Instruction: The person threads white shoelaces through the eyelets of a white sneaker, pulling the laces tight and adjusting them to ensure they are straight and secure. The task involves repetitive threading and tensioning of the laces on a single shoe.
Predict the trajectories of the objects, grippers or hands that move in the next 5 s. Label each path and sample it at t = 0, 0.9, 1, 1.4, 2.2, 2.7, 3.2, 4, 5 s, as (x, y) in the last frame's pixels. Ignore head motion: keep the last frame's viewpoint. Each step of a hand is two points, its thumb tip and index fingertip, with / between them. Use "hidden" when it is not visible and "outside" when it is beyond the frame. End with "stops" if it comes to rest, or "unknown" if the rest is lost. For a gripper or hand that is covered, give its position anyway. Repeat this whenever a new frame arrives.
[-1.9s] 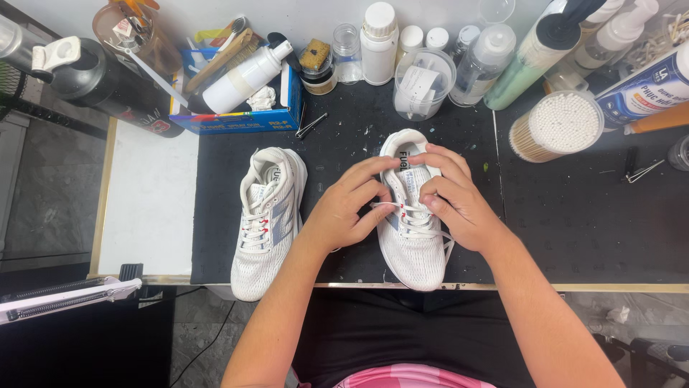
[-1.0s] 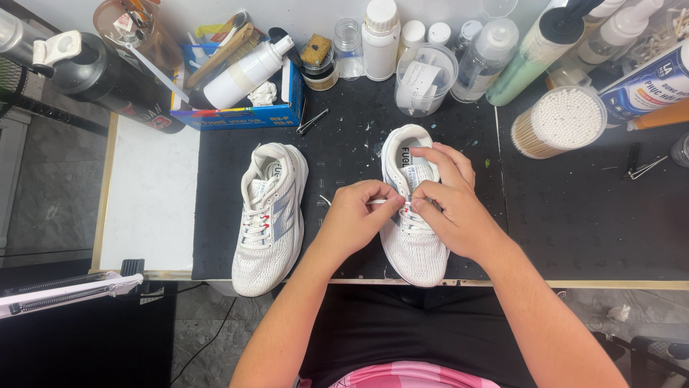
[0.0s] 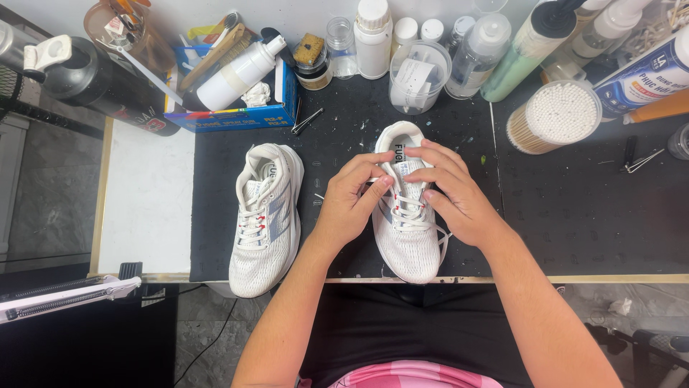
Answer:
white shoelace: (403, 205) (415, 212) (417, 211) (418, 210) (425, 203) (434, 204) (458, 193) (483, 202) (448, 203)
left hand: (389, 179)/(390, 181) (414, 174)/(403, 165) (416, 172)/(405, 159) (420, 172)/(407, 160) (406, 169)/(411, 158) (425, 218)/(427, 204) (418, 214)/(413, 205) (419, 169)/(407, 170) (462, 238)/(458, 225)
right hand: (424, 196)/(408, 183) (435, 191)/(423, 169) (434, 193)/(422, 167) (435, 190)/(423, 162) (445, 201)/(445, 205) (413, 213)/(416, 190) (521, 173)/(517, 176) (556, 167)/(549, 172) (465, 221)/(459, 212)

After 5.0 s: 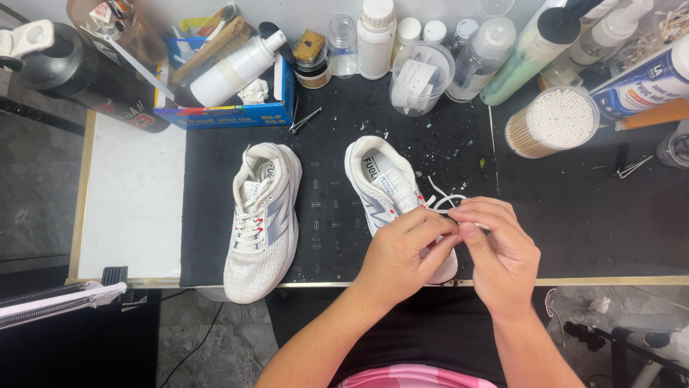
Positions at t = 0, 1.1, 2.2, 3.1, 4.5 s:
white sneaker: (396, 200) (398, 223) (398, 224) (402, 195) (408, 202)
white shoelace: (446, 205) (431, 213) (413, 220) (393, 214) (407, 208)
left hand: (459, 241)/(456, 228) (405, 216)/(428, 171) (413, 206)/(417, 186) (379, 230)/(378, 236) (392, 208)/(387, 202)
right hand: (462, 223)/(457, 214) (425, 230)/(427, 221) (412, 234)/(399, 221) (387, 259)/(407, 209) (438, 206)/(420, 189)

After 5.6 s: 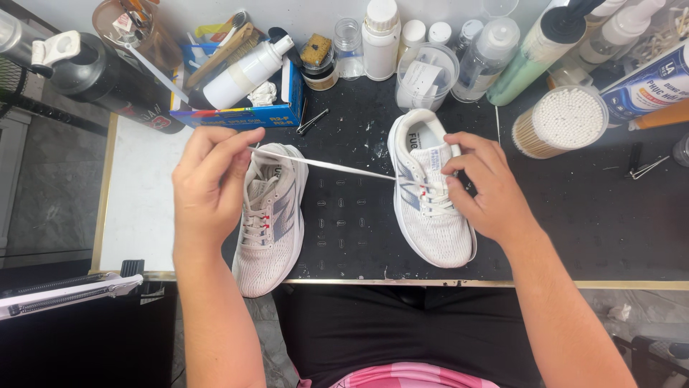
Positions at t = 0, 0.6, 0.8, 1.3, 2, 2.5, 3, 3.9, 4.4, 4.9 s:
white shoelace: (361, 172) (381, 206) (439, 188) (448, 217) (441, 195) (436, 192) (433, 193) (430, 195) (429, 197) (322, 187)
left hand: (249, 152)/(255, 134) (295, 207)/(314, 196) (406, 242)/(427, 221) (414, 220)/(423, 208) (424, 191)/(420, 185) (428, 187)/(422, 187) (427, 186)/(421, 184) (425, 191)/(425, 183) (412, 183)/(412, 179) (152, 195)/(149, 192)
right hand: (450, 185)/(447, 171) (440, 199)/(441, 178) (418, 240)/(421, 215) (478, 231)/(483, 226) (444, 208)/(444, 196) (447, 192)/(444, 181) (438, 194)/(440, 187) (437, 190)/(438, 191) (433, 193)/(436, 185) (434, 203)/(439, 185)

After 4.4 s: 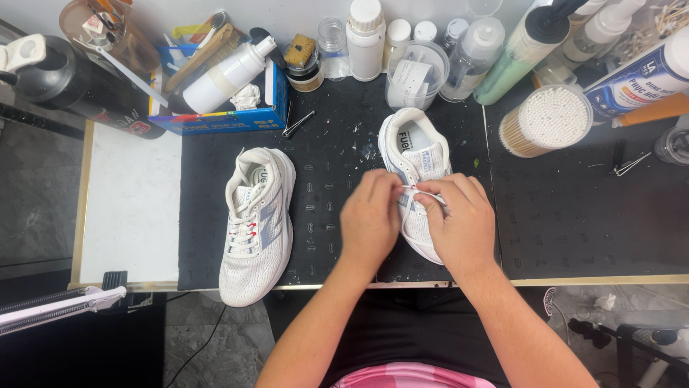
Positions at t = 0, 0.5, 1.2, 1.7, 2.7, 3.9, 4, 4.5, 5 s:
white sneaker: (422, 185) (418, 186) (409, 188) (411, 191) (413, 187) (410, 189) (408, 189) (414, 189) (418, 187)
white shoelace: (416, 199) (308, 192) (363, 206) (407, 196) (409, 193) (393, 183) (378, 178) (432, 214) (439, 208)
left hand: (398, 186)/(398, 182) (129, 208)/(126, 205) (325, 195)/(318, 185) (401, 188)/(411, 203) (393, 183)/(397, 192) (361, 163)/(363, 149) (335, 157)/(339, 138) (401, 212)/(408, 198) (398, 208)/(401, 200)
right hand: (419, 195)/(422, 188) (420, 206)/(425, 187) (412, 200)/(415, 191) (415, 203)/(421, 195) (429, 196)/(423, 181) (420, 212)/(425, 168) (434, 213)/(439, 170) (474, 258)/(480, 249) (470, 198)/(474, 194)

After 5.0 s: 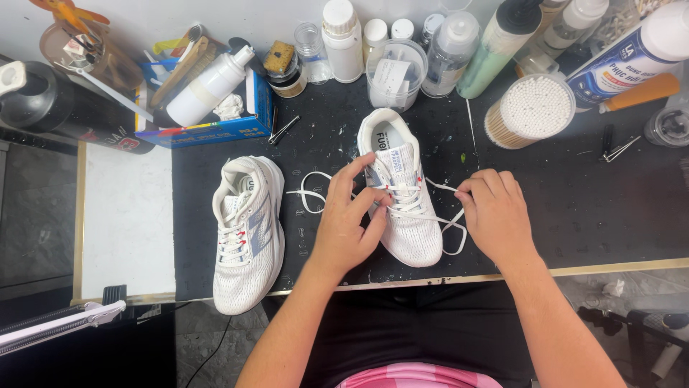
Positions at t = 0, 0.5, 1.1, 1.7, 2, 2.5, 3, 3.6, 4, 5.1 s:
white sneaker: (402, 189) (394, 189) (397, 196) (399, 206) (399, 205) (397, 204) stops
white shoelace: (428, 207) (396, 212) (395, 214) (398, 217) (401, 219) (402, 220) (401, 217) (428, 200) (474, 206) (407, 209)
left hand: (383, 211)/(385, 202) (393, 215)/(403, 202) (378, 208)/(382, 194) (389, 213)/(387, 211) (392, 214)/(393, 210) (397, 214)/(395, 204) (395, 214)/(394, 209) (380, 185)/(383, 156) (383, 183)/(388, 159) (390, 214)/(384, 206)
right hand: (458, 196)/(463, 192) (417, 227)/(417, 217) (408, 196)/(376, 151) (407, 188)/(385, 166) (415, 211)/(374, 167) (412, 208)/(384, 171) (409, 217)/(411, 204) (528, 173)/(522, 170) (633, 186)/(637, 183) (418, 204)/(424, 216)

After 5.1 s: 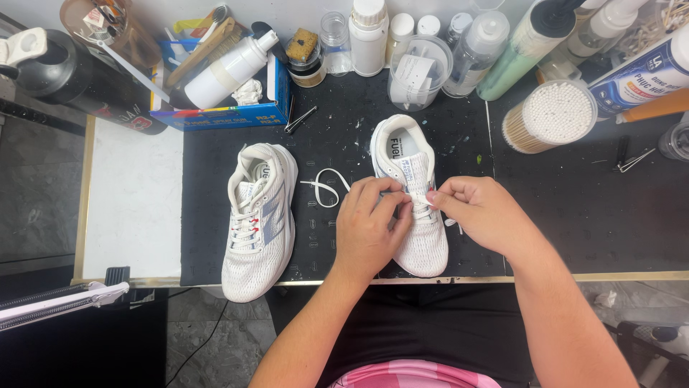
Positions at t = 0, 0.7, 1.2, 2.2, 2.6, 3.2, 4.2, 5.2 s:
right hand: (433, 201)/(438, 213) (428, 213)/(434, 202) (433, 205)/(433, 197) (445, 196)/(444, 189) (442, 198)/(441, 188) (436, 200)/(438, 198) (440, 205)/(434, 195) (449, 203)/(447, 185)

